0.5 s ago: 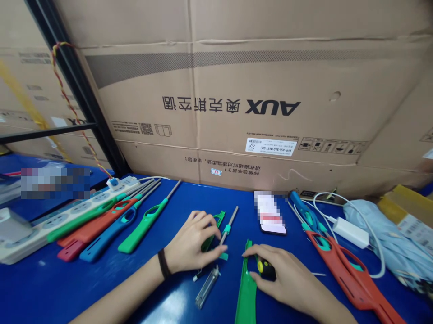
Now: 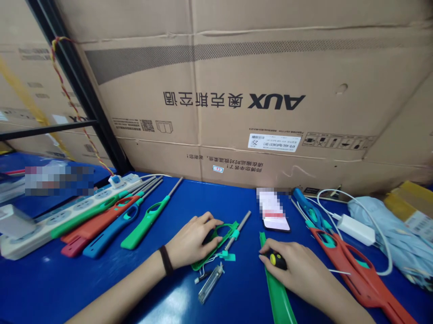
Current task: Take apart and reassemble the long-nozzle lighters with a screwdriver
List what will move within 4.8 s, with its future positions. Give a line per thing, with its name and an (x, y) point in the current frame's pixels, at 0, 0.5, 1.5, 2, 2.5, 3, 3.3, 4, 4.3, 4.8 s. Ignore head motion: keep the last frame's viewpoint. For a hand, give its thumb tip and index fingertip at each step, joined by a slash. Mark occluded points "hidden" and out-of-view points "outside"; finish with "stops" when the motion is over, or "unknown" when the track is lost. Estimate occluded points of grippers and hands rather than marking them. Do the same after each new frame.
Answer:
black and yellow screwdriver: (277, 261) (262, 285) (267, 293) (273, 278) (273, 275) (261, 310) (276, 289) (266, 272) (274, 268) (272, 267)
green lighter casing half with trigger loop: (215, 243) (228, 261) (234, 263) (238, 259) (240, 260) (240, 259) (240, 258) (237, 256) stops
green lighter casing cover half: (276, 288) outside stops
metal lighter nozzle with wired igniter: (239, 229) (264, 265) (252, 299) (259, 278) (270, 285) (309, 287) (310, 284) (312, 277) (321, 278) (320, 278)
teal lighter trigger: (229, 257) (238, 294) (239, 320) (239, 320) (239, 320) (246, 320) (251, 280) (248, 270) (254, 257) (253, 261)
clear lighter fuel tank: (210, 283) (215, 299) (216, 305) stops
left hand: (220, 237)/(225, 225) (232, 252)/(244, 243) (228, 267)/(227, 257) (219, 281)/(224, 272) (222, 275)/(225, 270) (228, 265)/(238, 262) (229, 265)/(239, 264) (238, 271)/(239, 269) (236, 262)/(242, 260) (235, 257)/(240, 256)
right hand: (266, 255)/(263, 257) (249, 285)/(244, 276) (263, 307)/(251, 304) (266, 281)/(257, 282) (262, 289)/(261, 278) outside/(246, 318) (262, 290)/(253, 291) (249, 277)/(247, 269) (258, 263)/(255, 258) (256, 265)/(252, 261)

